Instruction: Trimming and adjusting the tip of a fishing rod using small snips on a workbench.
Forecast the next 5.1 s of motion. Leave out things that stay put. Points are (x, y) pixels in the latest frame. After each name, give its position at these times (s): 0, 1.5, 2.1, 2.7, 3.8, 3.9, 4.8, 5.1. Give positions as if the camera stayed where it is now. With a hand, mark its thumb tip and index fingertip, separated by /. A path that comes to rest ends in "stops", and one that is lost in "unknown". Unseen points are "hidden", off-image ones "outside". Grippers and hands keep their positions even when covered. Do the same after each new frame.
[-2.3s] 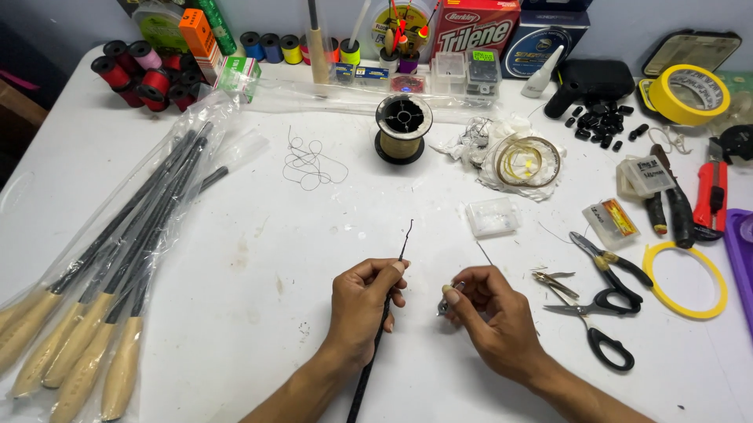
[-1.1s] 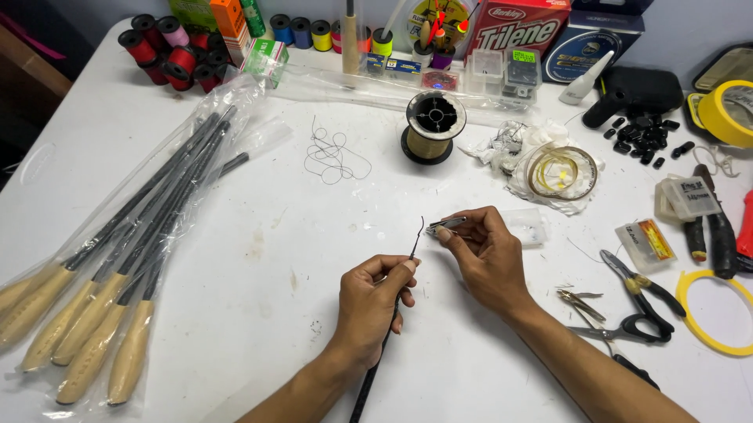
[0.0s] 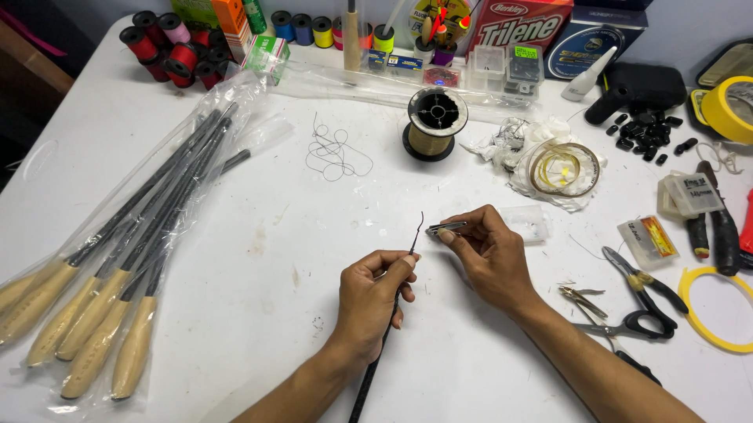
thin black fishing rod: (387, 331) (407, 326) (410, 325) (411, 326) (426, 334) (432, 338) (452, 392) (457, 386)
silver nail clipper: (446, 228) (560, 231) (558, 232) (557, 232) (563, 231) (567, 231) (538, 289) (537, 283)
left hand: (413, 262)/(420, 263) (431, 277)/(443, 253) (435, 283)/(447, 247) (438, 282)/(447, 247) (455, 291)/(465, 258) (461, 296)/(473, 262) (500, 335)/(517, 296) (506, 336)/(522, 310)
right hand: (442, 236)/(450, 225) (554, 240)/(569, 230) (551, 241)/(565, 231) (550, 241)/(564, 231) (557, 241)/(572, 231) (562, 239)/(579, 233) (543, 299)/(556, 295) (542, 292)/(555, 288)

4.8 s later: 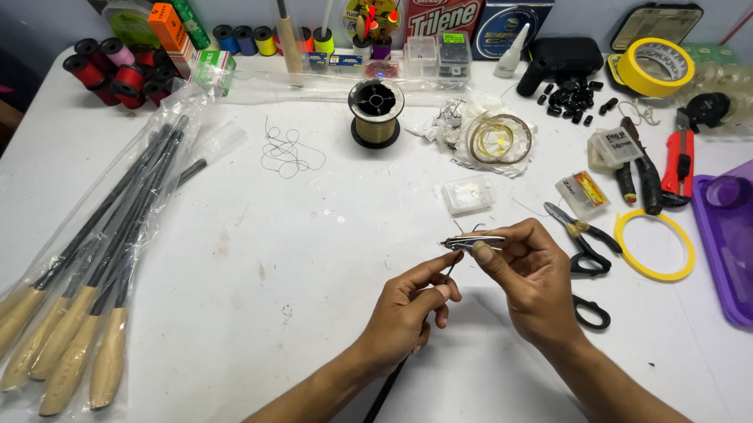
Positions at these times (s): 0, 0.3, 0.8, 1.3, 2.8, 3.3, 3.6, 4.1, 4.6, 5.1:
thin black fishing rod: (411, 348) (414, 342) (421, 331) (421, 330) (408, 335) (399, 349) (396, 355) stops
silver nail clipper: (473, 242) (474, 238) (476, 234) (476, 233) (488, 266) (484, 270) stops
left hand: (446, 289)/(462, 254) (450, 289)/(466, 266) (446, 260)/(471, 287) (457, 259)/(464, 273) (444, 262)/(450, 266) stops
right hand: (478, 250)/(490, 245) (478, 245)/(490, 240) (484, 240)/(495, 235) (484, 239)/(495, 233) (490, 284)/(513, 272) (483, 288)/(512, 278) (478, 289)/(508, 279) stops

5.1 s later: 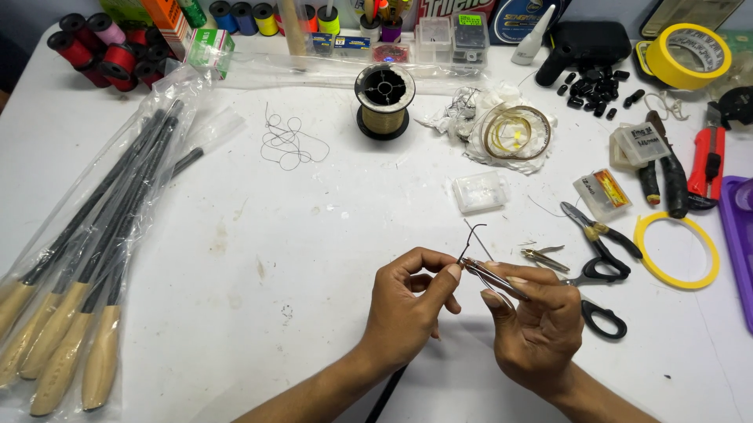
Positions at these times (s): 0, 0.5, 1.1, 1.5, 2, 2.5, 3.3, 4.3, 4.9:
thin black fishing rod: (401, 370) (402, 370) (403, 371) (403, 369) (405, 368) (411, 357) stops

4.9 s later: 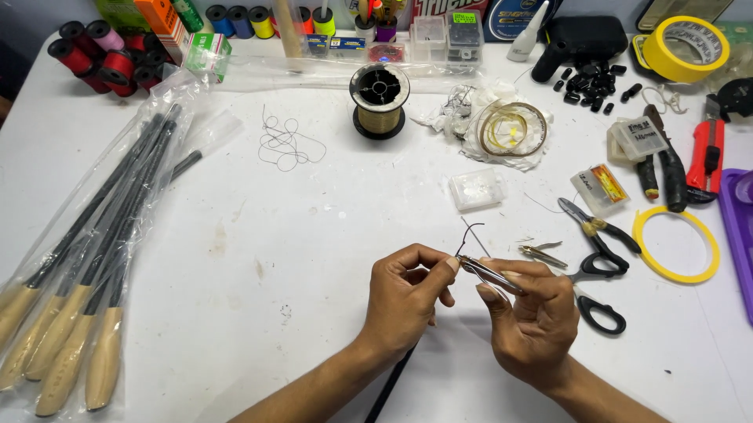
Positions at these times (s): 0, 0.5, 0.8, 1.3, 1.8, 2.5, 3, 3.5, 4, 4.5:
thin black fishing rod: (409, 352) (410, 352) (410, 352) (410, 351) (410, 344) (389, 323) (389, 324) (390, 324) (398, 337) (402, 350)
silver nail clipper: (489, 275) (488, 274) (489, 275) (491, 271) (496, 266) (470, 250) (469, 250) (470, 249) (490, 251) (487, 261)
left hand: (456, 261)/(455, 277) (455, 261)/(456, 276) (455, 261)/(456, 275) (455, 262)/(456, 276) (452, 260)/(454, 274) (421, 235)/(427, 238) (421, 235)/(427, 238) (422, 236)/(428, 239) (439, 250)/(443, 255) (449, 255)/(454, 260)
right hand: (485, 293)/(514, 284) (483, 292)/(512, 282) (483, 292)/(513, 282) (486, 291)/(516, 274) (489, 286)/(523, 267) (465, 261)/(477, 246) (465, 259)/(477, 246) (470, 256)/(478, 245) (489, 271)/(514, 253) (483, 279)/(509, 263)

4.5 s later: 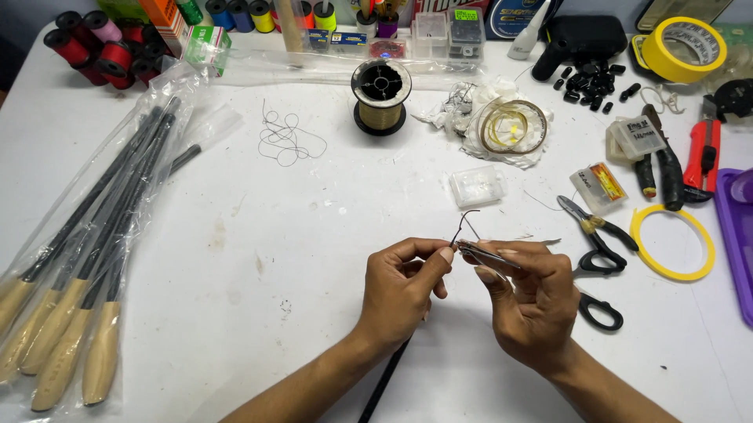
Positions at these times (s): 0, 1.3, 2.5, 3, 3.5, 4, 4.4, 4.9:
thin black fishing rod: (404, 345) (403, 348) (405, 345) (411, 334) (417, 327) (409, 323) (392, 314) (387, 313)
silver nail clipper: (488, 257) (489, 260) (489, 262) (493, 258) (500, 258) (497, 253) (448, 289) (440, 307)
left hand: (451, 251)/(455, 256) (451, 252)/(456, 259) (452, 250)/(453, 262) (454, 251)/(454, 262) (454, 252)/(456, 260) (444, 247)/(451, 255) (423, 238)/(430, 244) (417, 236)/(421, 242)
right hand: (485, 275)/(510, 259) (485, 276)/(513, 260) (479, 279)/(508, 261) (487, 278)/(516, 258) (495, 279)/(527, 257) (490, 276)/(518, 252) (436, 296)/(436, 266) (433, 307)/(446, 309)

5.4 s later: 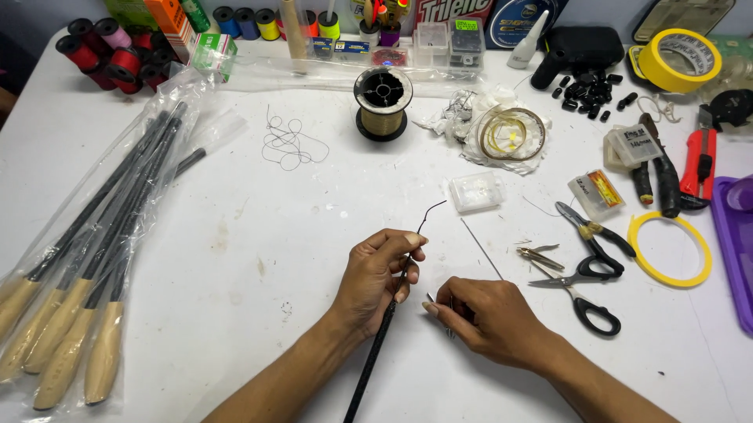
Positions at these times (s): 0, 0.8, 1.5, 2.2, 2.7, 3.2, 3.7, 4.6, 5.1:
thin black fishing rod: (389, 313) (392, 313) (394, 322) (392, 324) (395, 319) (397, 313) (405, 305) (434, 251) (373, 242)
left hand: (418, 239)/(422, 245) (421, 237)/(430, 244) (428, 239)/(437, 246) (430, 242)/(432, 243) (429, 248)/(432, 234) (413, 230)/(417, 221) (398, 224)/(406, 222) (388, 352)/(385, 325) (347, 333)/(347, 313)
right hand: (431, 310)/(444, 309) (431, 309)/(443, 308) (389, 355)/(396, 343) (365, 356)/(388, 382) (367, 357)/(390, 381) (370, 345)/(395, 364) (376, 334)/(404, 354) (412, 259)/(429, 292) (411, 271)/(426, 292)

